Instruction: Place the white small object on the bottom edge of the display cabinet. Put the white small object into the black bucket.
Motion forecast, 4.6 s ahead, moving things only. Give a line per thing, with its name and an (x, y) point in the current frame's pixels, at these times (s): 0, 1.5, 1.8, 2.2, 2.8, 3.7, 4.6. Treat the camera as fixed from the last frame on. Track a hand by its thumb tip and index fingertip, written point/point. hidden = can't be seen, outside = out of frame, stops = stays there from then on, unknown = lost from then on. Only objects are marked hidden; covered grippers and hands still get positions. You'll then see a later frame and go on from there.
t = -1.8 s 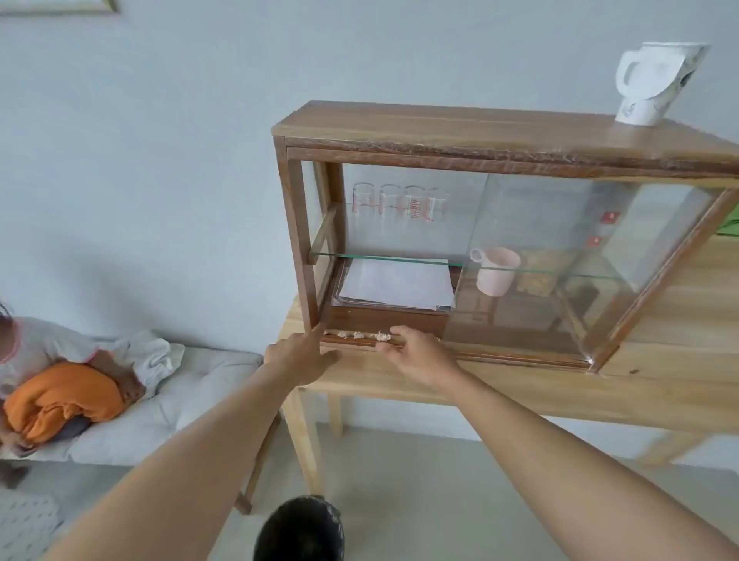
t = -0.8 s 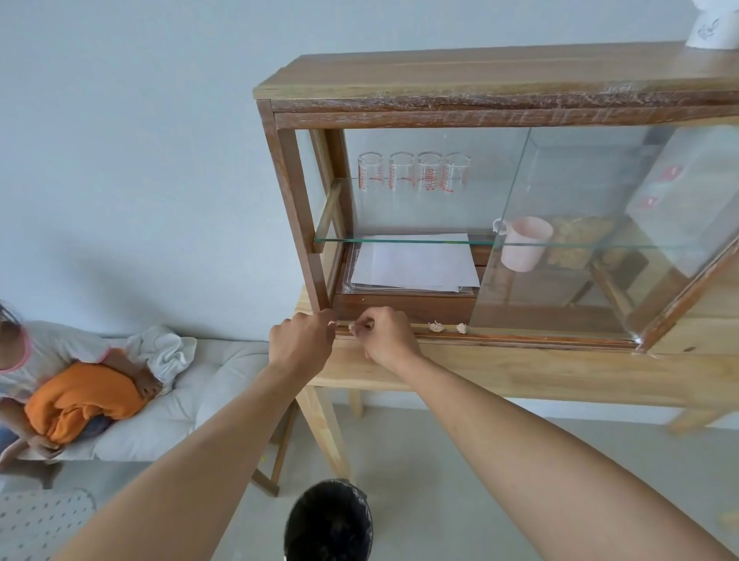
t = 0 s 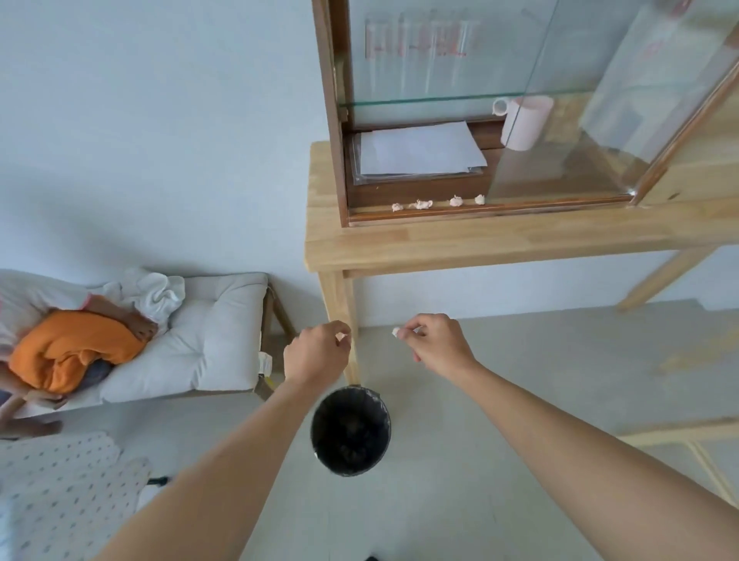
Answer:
small white crumpled wad: (397, 207) (397, 207) (397, 207) (397, 207) (398, 206) (341, 371) hidden
small white crumpled wad: (423, 205) (423, 205) (423, 205) (423, 205) (425, 202) (399, 362) hidden
left hand: (344, 335)/(351, 330) (351, 371)/(335, 347) (372, 295)/(355, 269) (401, 220)/(393, 195) (398, 205)/(399, 204) (351, 365)/(349, 362) (340, 377)/(330, 366)
right hand: (399, 329)/(403, 342) (423, 356)/(425, 346) (445, 291)/(447, 283) (432, 217)/(435, 207) (427, 205)/(423, 204) (398, 364)/(400, 367) (384, 378)/(393, 372)

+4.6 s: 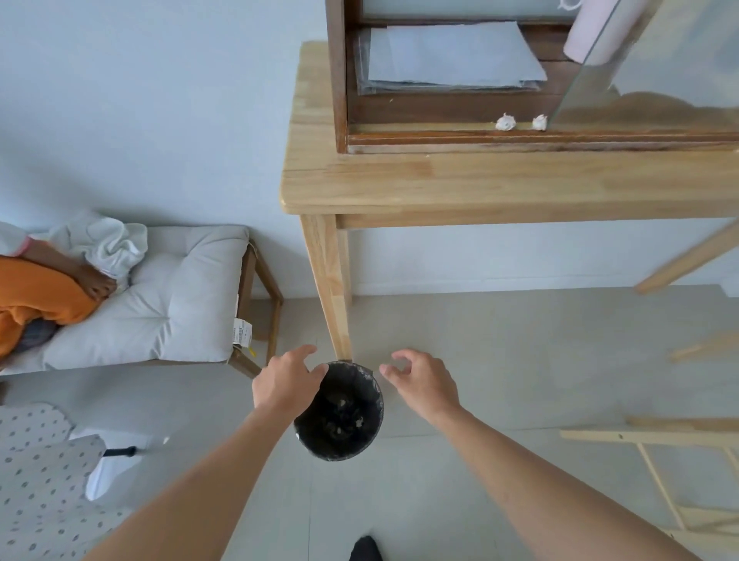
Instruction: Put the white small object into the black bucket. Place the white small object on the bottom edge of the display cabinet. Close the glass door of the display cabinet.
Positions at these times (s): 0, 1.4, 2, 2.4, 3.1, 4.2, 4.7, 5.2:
small white crumpled wad: (505, 121) (505, 121) (505, 124) (469, 145) (369, 315) hidden hidden hidden
small white crumpled wad: (539, 121) (539, 121) (536, 125) (532, 157) (425, 319) hidden hidden hidden
left hand: (326, 358)/(315, 343) (495, 128)/(491, 103) (510, 116)/(505, 116) (473, 139)/(465, 144) (369, 314)/(366, 310) (340, 344)/(331, 329) (398, 250)/(381, 223) (375, 18)/outside
right hand: (382, 362)/(394, 354) (539, 120)/(544, 93) (546, 124)/(537, 130) (540, 153)/(530, 159) (423, 318)/(427, 324) (382, 347)/(392, 336) (492, 252)/(497, 242) (682, 29)/(693, 0)

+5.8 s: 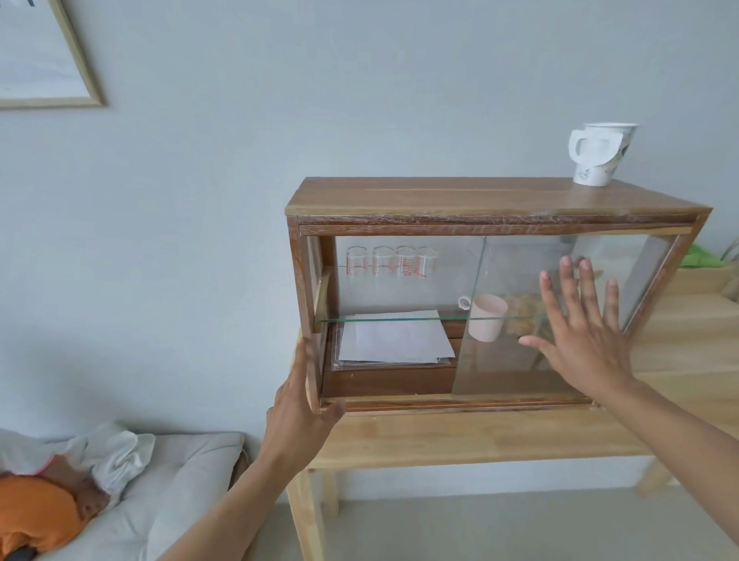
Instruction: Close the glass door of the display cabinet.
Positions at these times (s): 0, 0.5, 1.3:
sliding glass cabinet door: (552, 317) (503, 317) (403, 317)
right hand: (525, 337)/(548, 274) (473, 336)/(492, 274) (376, 338)/(381, 273)

